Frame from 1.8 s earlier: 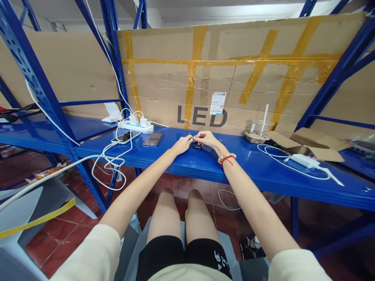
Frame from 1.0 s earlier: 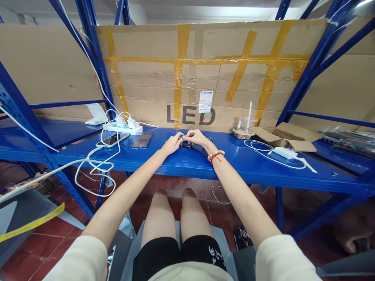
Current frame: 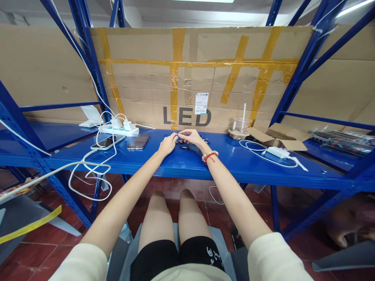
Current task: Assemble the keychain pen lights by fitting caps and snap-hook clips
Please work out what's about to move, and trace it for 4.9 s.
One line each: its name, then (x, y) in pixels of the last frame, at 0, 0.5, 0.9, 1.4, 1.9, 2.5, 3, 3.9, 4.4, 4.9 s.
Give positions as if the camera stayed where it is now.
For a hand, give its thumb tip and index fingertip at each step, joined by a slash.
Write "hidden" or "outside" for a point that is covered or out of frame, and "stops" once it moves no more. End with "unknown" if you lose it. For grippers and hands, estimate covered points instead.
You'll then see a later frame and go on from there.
right hand: (177, 135)/(178, 136) (179, 137)/(179, 137) (179, 140)/(180, 141) (178, 140)/(180, 142) (176, 139)/(181, 143) (180, 147)/(182, 146) (177, 149)/(178, 147) (175, 138)/(175, 137) stops

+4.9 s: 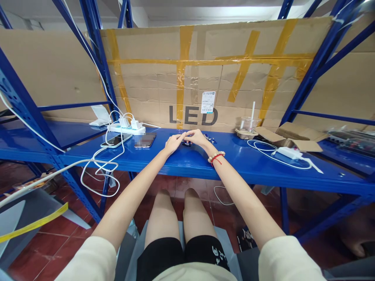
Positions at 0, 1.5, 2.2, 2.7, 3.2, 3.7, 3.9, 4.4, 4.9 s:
left hand: (185, 132)/(187, 136) (179, 131)/(179, 137) (183, 130)/(186, 138) (183, 130)/(186, 139) (184, 131)/(184, 138) (184, 137)/(186, 138) stops

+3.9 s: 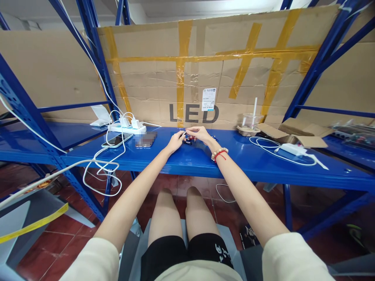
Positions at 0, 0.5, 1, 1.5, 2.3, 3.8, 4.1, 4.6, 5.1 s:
right hand: (185, 131)/(184, 130) (184, 135)/(185, 136) (184, 131)/(184, 133) (184, 133)/(184, 134) (184, 133)/(185, 136) (186, 137)/(190, 139) (184, 137)/(190, 140) (185, 133)/(185, 134) (186, 139)/(188, 138)

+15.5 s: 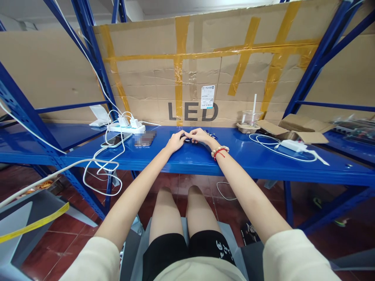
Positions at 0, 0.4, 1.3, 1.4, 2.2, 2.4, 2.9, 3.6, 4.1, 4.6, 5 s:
right hand: (183, 134)/(189, 140) (184, 132)/(185, 132) (186, 133)/(186, 133) (186, 133)/(186, 134) (184, 133)/(186, 135) (183, 132)/(186, 137) (186, 132)/(185, 131) (187, 135)/(187, 134) (187, 138)/(189, 138) stops

